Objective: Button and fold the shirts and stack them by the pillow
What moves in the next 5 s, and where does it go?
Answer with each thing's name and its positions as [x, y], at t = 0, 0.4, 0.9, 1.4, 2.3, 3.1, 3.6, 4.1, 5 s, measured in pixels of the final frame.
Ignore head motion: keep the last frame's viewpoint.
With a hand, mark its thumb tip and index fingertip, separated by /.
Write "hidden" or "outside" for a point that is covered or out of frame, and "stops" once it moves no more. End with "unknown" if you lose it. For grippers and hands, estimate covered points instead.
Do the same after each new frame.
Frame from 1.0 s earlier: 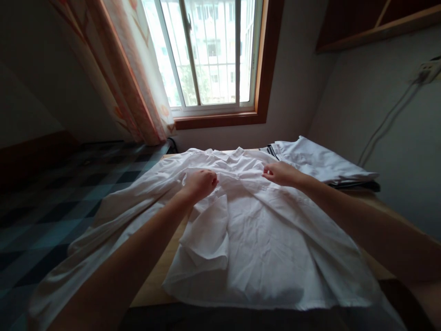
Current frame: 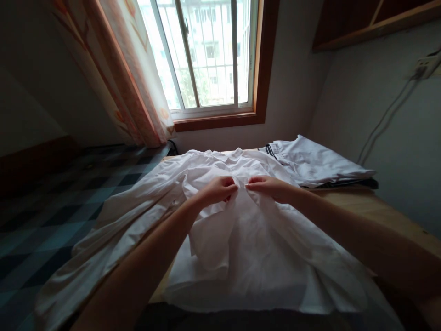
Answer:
left hand: [236, 189]/[232, 196] [238, 201]/[241, 200] [239, 202]/[241, 197] [241, 202]/[240, 201] [236, 206]/[240, 205] [241, 204]/[237, 208] [243, 202]/[240, 209] stops
right hand: [244, 189]/[246, 192] [242, 203]/[245, 204] [241, 203]/[247, 205] [244, 201]/[245, 203] [244, 204]/[245, 205] [244, 205]/[244, 205] [245, 206]/[243, 205] [245, 208]/[243, 207] [243, 203]/[244, 207]

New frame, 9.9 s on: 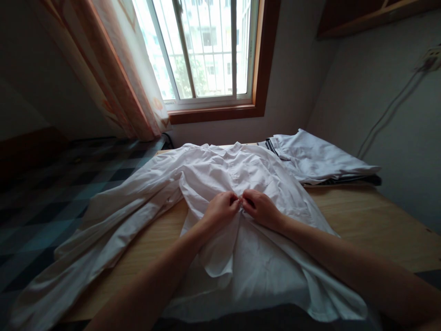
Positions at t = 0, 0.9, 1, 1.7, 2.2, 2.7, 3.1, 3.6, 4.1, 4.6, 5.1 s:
white long-sleeved shirt: [240, 208] [240, 207] [240, 207] [239, 205] [237, 199] [234, 187] [234, 186] [236, 189] stops
left hand: [239, 201]/[241, 206] [241, 199]/[241, 203] [241, 200]/[241, 203] [233, 191]/[236, 185] [233, 196]/[235, 186] [231, 182]/[232, 173] [226, 183]/[218, 190] [227, 217]/[213, 211] [238, 210]/[247, 211] [244, 246]/[230, 234] [186, 215]/[194, 217]
right hand: [244, 201]/[245, 206] [242, 197]/[248, 204] [242, 196]/[248, 204] [251, 189]/[249, 193] [247, 194]/[247, 183] [244, 179]/[244, 171] [245, 175]/[244, 169] [270, 199]/[276, 193] [282, 189]/[281, 184] [261, 192]/[260, 196] [258, 201]/[254, 198]

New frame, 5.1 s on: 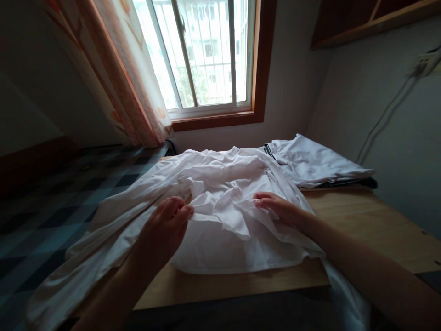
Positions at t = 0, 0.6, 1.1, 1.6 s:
left hand: [186, 217]/[194, 220] [214, 231]/[207, 239] [237, 208]/[230, 213] [245, 208]/[243, 212]
right hand: [254, 204]/[251, 202] [250, 205]/[256, 209] [256, 208]/[257, 212] [252, 205]/[253, 208]

